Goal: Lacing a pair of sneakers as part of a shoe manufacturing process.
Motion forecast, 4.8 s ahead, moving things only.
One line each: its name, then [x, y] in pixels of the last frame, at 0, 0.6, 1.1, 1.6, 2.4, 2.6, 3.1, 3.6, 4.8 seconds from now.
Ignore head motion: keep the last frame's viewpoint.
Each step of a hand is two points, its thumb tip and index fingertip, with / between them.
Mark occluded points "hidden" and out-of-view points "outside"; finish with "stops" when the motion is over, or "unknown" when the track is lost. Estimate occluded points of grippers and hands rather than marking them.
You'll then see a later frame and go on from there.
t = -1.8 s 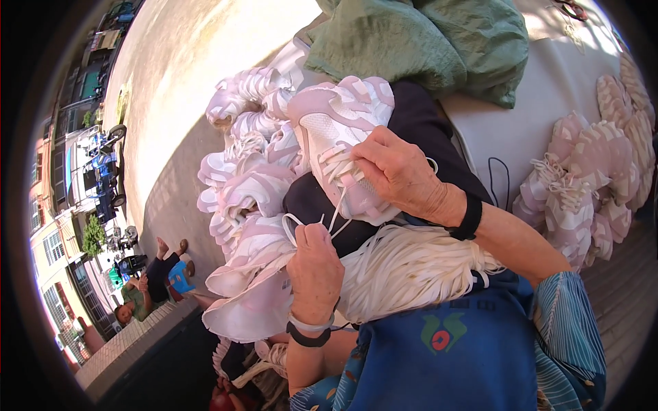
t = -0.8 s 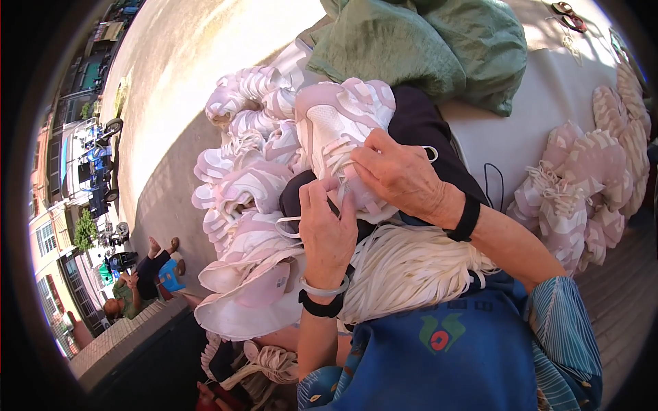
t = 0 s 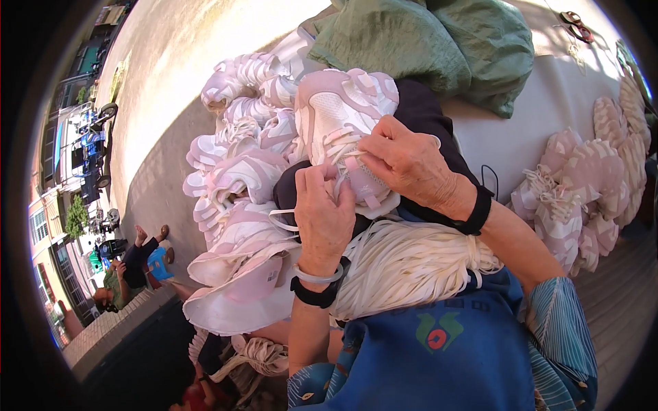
white shoelace: [343, 150] [348, 151] [351, 148] [359, 142] [348, 149] [350, 149] [350, 143] [350, 150] [354, 146]
left hand: [341, 183]/[331, 171] [343, 180]/[335, 166] [347, 158]/[332, 157] [370, 137]/[341, 145] [348, 177]/[338, 165] [345, 178]/[339, 169] [345, 169]/[342, 162] [323, 179]/[318, 172] [370, 176]/[358, 156]
right hand: [368, 159]/[371, 152] [370, 153]/[375, 151] [379, 136]/[390, 137] [379, 172]/[391, 157] [385, 166]/[384, 157] [387, 172]/[382, 163] [389, 172]/[378, 162] [385, 169]/[380, 158] [401, 173]/[401, 169]

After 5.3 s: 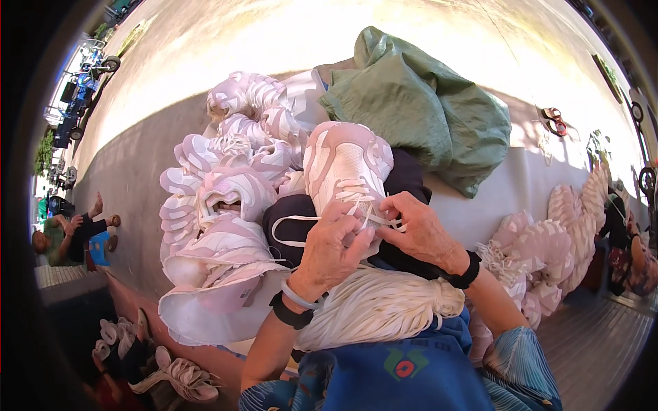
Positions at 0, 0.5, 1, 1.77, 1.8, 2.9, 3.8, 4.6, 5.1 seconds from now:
white shoelace: [358, 198] [354, 195] [353, 190] [355, 192] [355, 192] [349, 203] [352, 200] [353, 196] [349, 184]
left hand: [370, 233]/[361, 228] [357, 223]/[355, 217] [360, 211]/[359, 207] [359, 213]/[356, 207] [359, 213]/[356, 206] [310, 224]/[308, 220] [343, 237]/[336, 230] [326, 216]/[330, 198] [329, 211]/[330, 196]
right hand: [381, 230]/[383, 212] [380, 212]/[378, 204] [371, 207]/[362, 198] [371, 211]/[364, 204] [371, 211]/[365, 204] [369, 212]/[367, 206] [378, 222]/[384, 208] [407, 212]/[404, 206] [370, 212]/[367, 197]

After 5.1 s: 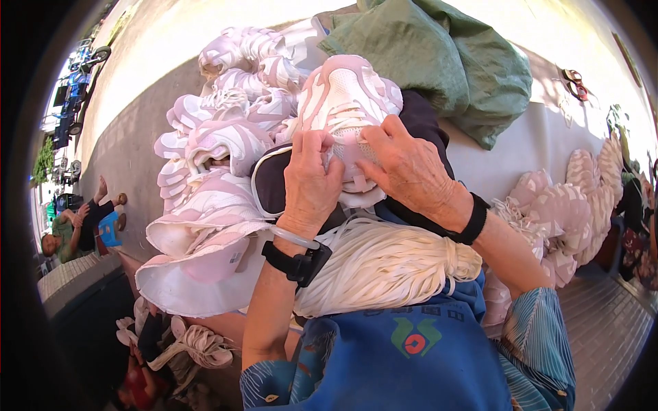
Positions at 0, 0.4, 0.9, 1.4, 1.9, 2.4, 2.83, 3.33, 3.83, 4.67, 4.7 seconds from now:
left hand: [328, 157]/[327, 140] [323, 158]/[322, 143] [333, 160]/[322, 150] [327, 162]/[331, 141] [332, 162]/[336, 142] [339, 150]/[341, 140] [337, 155]/[338, 147] [337, 157]/[339, 151] [337, 159]/[338, 149] [341, 160]/[342, 155] [341, 161]/[342, 155]
right hand: [375, 158]/[372, 139] [384, 154]/[379, 142] [350, 154]/[352, 142] [357, 130]/[362, 129] [356, 134]/[361, 133] [355, 135]/[358, 133] [361, 140]/[360, 136] [379, 160]/[385, 151] [377, 168]/[379, 158] [371, 157]/[380, 156] [372, 161]/[380, 158]

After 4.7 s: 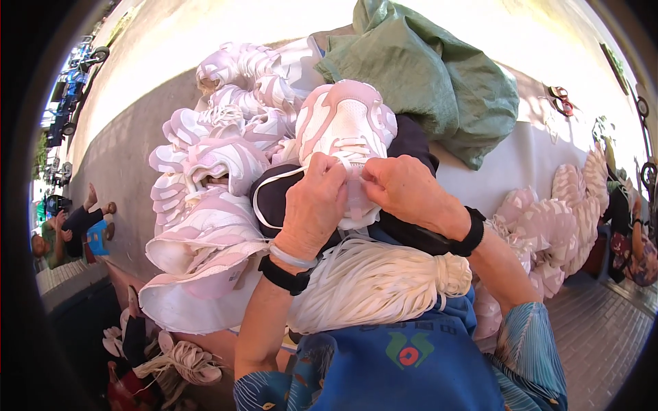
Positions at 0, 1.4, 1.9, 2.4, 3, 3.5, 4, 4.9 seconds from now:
pink and white sneaker upper: [347, 149] [354, 157] [360, 158] [352, 153] stops
white shoelace: [351, 153] [357, 171] [364, 168] [355, 163] stops
left hand: [340, 184]/[341, 179] [88, 328]/[74, 301] [228, 257]/[226, 236] [307, 191]/[303, 188] [319, 201]/[317, 196] [319, 193]/[317, 192] [318, 184]/[320, 180] [315, 178]/[317, 171]
right hand: [368, 185]/[377, 182] [425, 188]/[429, 174] [506, 152]/[497, 138] [559, 144]/[551, 126] [401, 191]/[399, 187] [395, 176]/[395, 177] [392, 174]/[395, 177] [387, 171]/[391, 173]

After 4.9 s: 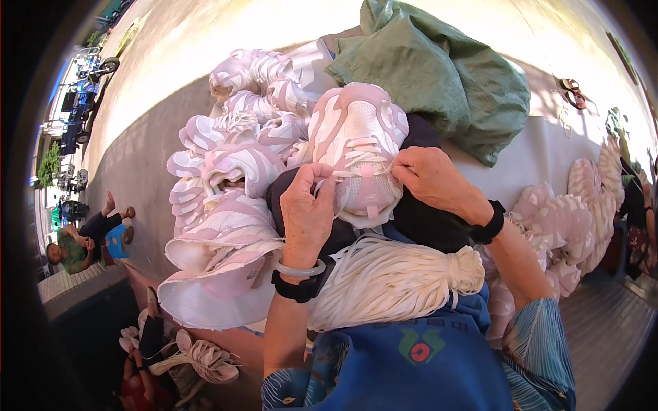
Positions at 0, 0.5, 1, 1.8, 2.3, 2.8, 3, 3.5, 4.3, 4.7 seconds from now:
left hand: [328, 179]/[329, 173] [331, 178]/[327, 173] [336, 179]/[334, 173] [336, 180]/[330, 175] [346, 198]/[338, 176] [344, 197]/[336, 171] [355, 211]/[337, 173] stops

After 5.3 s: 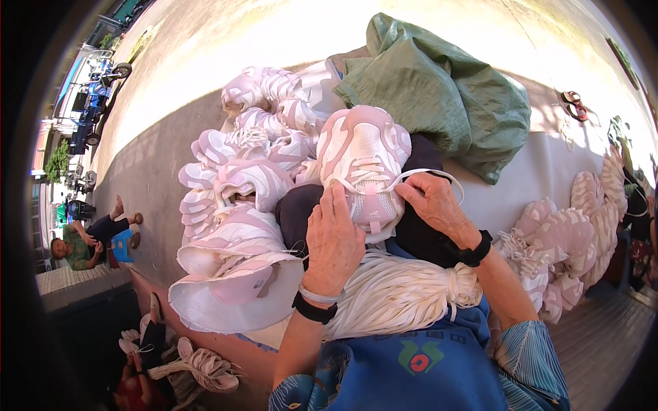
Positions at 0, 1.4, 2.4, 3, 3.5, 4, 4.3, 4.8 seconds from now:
left hand: [351, 229]/[338, 184] [352, 228]/[338, 184] [352, 227]/[337, 184] [352, 227]/[337, 182] [352, 227]/[337, 183] [348, 220]/[337, 188] [351, 219]/[346, 196] [349, 213]/[339, 185]
right hand: [399, 189]/[404, 192] [399, 190]/[404, 192] [399, 189]/[405, 193] [399, 189]/[406, 193] [399, 189]/[406, 193] [399, 189]/[406, 193] [398, 195]/[404, 189] [396, 209]/[404, 186]

